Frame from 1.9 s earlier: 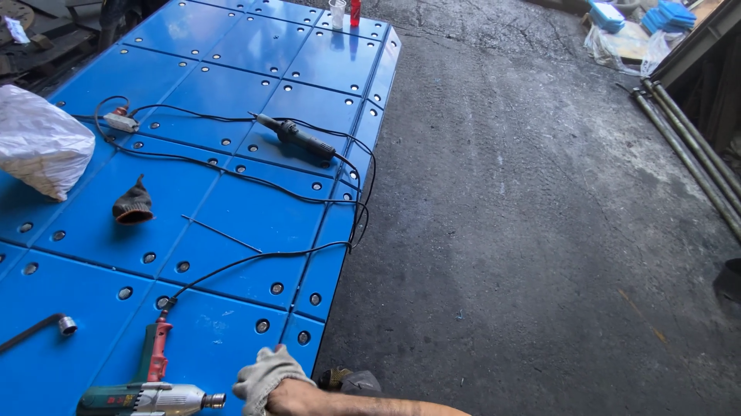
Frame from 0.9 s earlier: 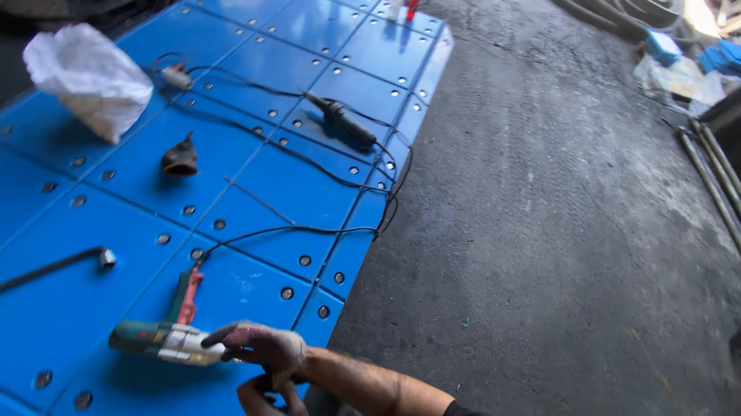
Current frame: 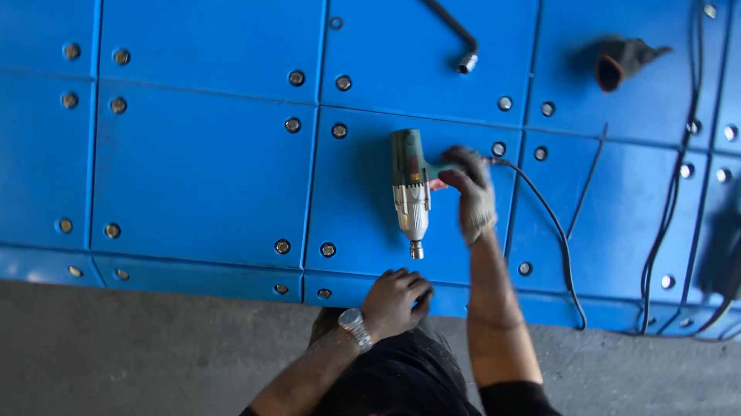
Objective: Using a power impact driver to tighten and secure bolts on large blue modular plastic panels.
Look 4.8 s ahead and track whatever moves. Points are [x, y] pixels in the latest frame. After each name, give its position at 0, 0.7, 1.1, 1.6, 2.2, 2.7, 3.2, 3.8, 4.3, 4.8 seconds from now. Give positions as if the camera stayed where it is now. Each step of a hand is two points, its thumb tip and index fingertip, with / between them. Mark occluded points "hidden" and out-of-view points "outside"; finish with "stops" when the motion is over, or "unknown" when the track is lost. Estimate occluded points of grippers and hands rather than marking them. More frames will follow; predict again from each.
green and silver corded impact wrench: [411, 185] [407, 207] [376, 251] [334, 294] [314, 352] [303, 337] [304, 326] [356, 321] [362, 307] [343, 287]
left hand: [429, 293]/[425, 290] [346, 263]/[345, 264] [376, 287]/[377, 261] [374, 337]/[391, 290] [292, 396]/[352, 346] [276, 403]/[315, 364] [290, 402]/[323, 352] [317, 233]/[307, 182] [323, 229]/[316, 187] [322, 231]/[314, 189]
right hand: [472, 159]/[457, 148] [409, 242]/[404, 249] [376, 290]/[377, 290] [331, 326]/[341, 325] [323, 369]/[347, 329] [337, 350]/[343, 315] [337, 348]/[342, 318] [353, 346]/[357, 333] [379, 332]/[376, 328] [365, 308]/[364, 300]

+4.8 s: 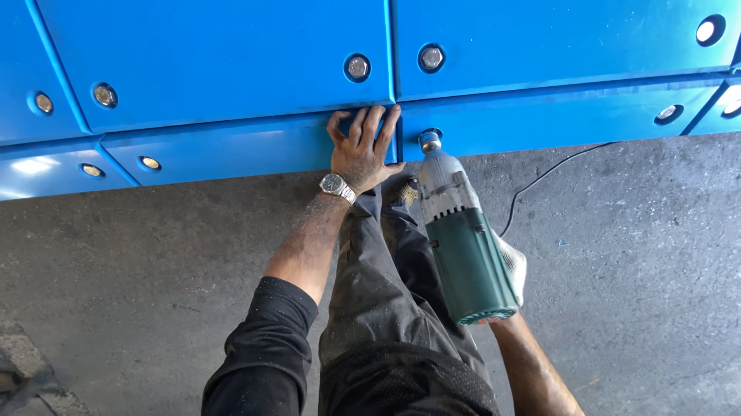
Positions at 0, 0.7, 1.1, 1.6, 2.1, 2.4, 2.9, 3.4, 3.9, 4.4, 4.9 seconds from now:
green and silver corded impact wrench: [461, 233] [464, 213] [453, 220] [457, 216] [450, 216] [448, 221] [451, 218] [457, 216] [497, 163] [459, 89] [428, 78]
left hand: [402, 164]/[397, 111] [403, 164]/[398, 111] [403, 157]/[397, 108] [406, 156]/[397, 106] [400, 161]/[394, 106] [398, 161]/[392, 110] [401, 161]/[395, 110] [396, 160]/[391, 113] [369, 164]/[364, 116] [371, 155]/[365, 107] [366, 147]/[365, 98]
right hand: [478, 250]/[473, 241] [474, 218]/[475, 207] [464, 225]/[462, 218] [468, 230]/[466, 210] [470, 219]/[463, 213] [465, 223]/[462, 215] [455, 224]/[465, 210] [483, 231]/[482, 216] [448, 191]/[463, 174] [419, 135]/[437, 113] [474, 72]/[457, 54]

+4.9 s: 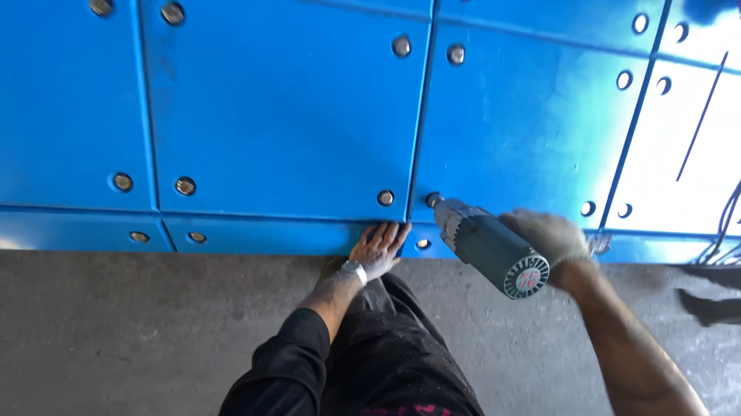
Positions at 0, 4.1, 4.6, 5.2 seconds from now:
green and silver corded impact wrench: [484, 243] [506, 215] [496, 245] [532, 61]
left hand: [400, 261]/[409, 229] [517, 226]/[506, 213] [542, 272]/[534, 234] [370, 250]/[363, 247]
right hand: [519, 247]/[505, 231] [487, 277]/[498, 272] [493, 253]/[489, 237] [514, 116]/[517, 113]

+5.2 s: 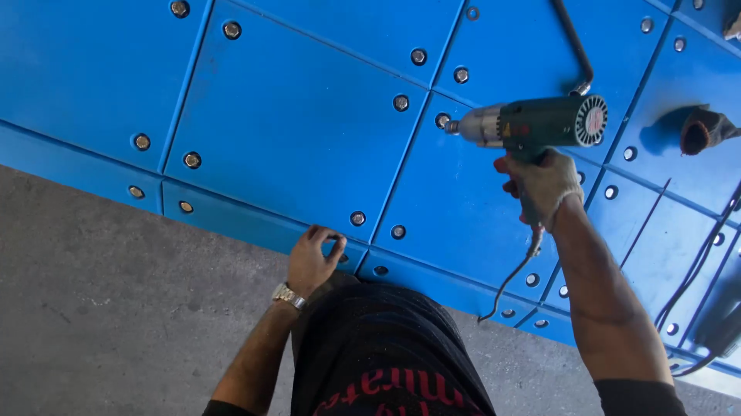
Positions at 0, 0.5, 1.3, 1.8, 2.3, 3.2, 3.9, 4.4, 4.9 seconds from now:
green and silver corded impact wrench: [527, 127] [508, 118] [487, 128] [501, 130] [502, 126] [503, 113] [482, 120] [531, 110] [532, 103]
right hand: [501, 164]/[504, 165] [490, 153]/[497, 153] [489, 157]/[511, 149] [492, 165]/[509, 153] [494, 160]/[514, 151] [487, 160]/[506, 145] [483, 156]/[499, 152] [513, 156]/[526, 146] [512, 146]/[526, 137]

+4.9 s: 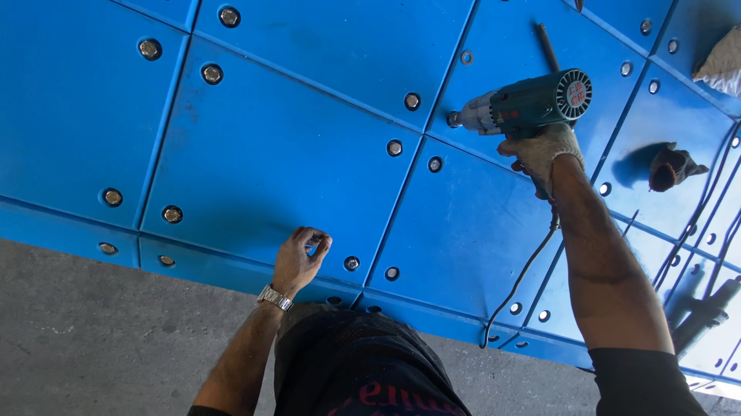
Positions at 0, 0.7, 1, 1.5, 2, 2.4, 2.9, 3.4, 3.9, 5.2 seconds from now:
green and silver corded impact wrench: [521, 107] [508, 109] [508, 116] [509, 116] [515, 114] [518, 115] [518, 112] [504, 105] [477, 93] [486, 59]
left hand: [332, 241]/[326, 240] [337, 242]/[331, 241] [335, 243]/[330, 241] [338, 242]/[332, 240] [337, 240]/[331, 239] [337, 239]/[332, 238] [337, 236]/[331, 234] [337, 233]/[331, 232] [326, 234]/[321, 232] [324, 227]/[320, 226]
right hand: [501, 152]/[514, 141] [510, 146]/[529, 119] [503, 152]/[534, 132] [501, 152]/[518, 137] [507, 152]/[522, 138] [507, 153]/[522, 146] [504, 155]/[512, 148] [479, 153]/[491, 147] [475, 138]/[485, 127] [491, 157]/[509, 148]

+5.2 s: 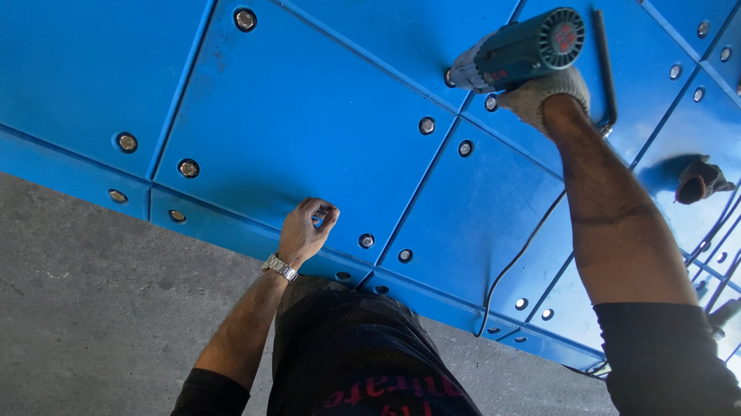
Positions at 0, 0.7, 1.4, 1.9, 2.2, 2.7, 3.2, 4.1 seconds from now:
green and silver corded impact wrench: [513, 55] [505, 83] [494, 119] [481, 117] [502, 117] [495, 110] [510, 101] [506, 107]

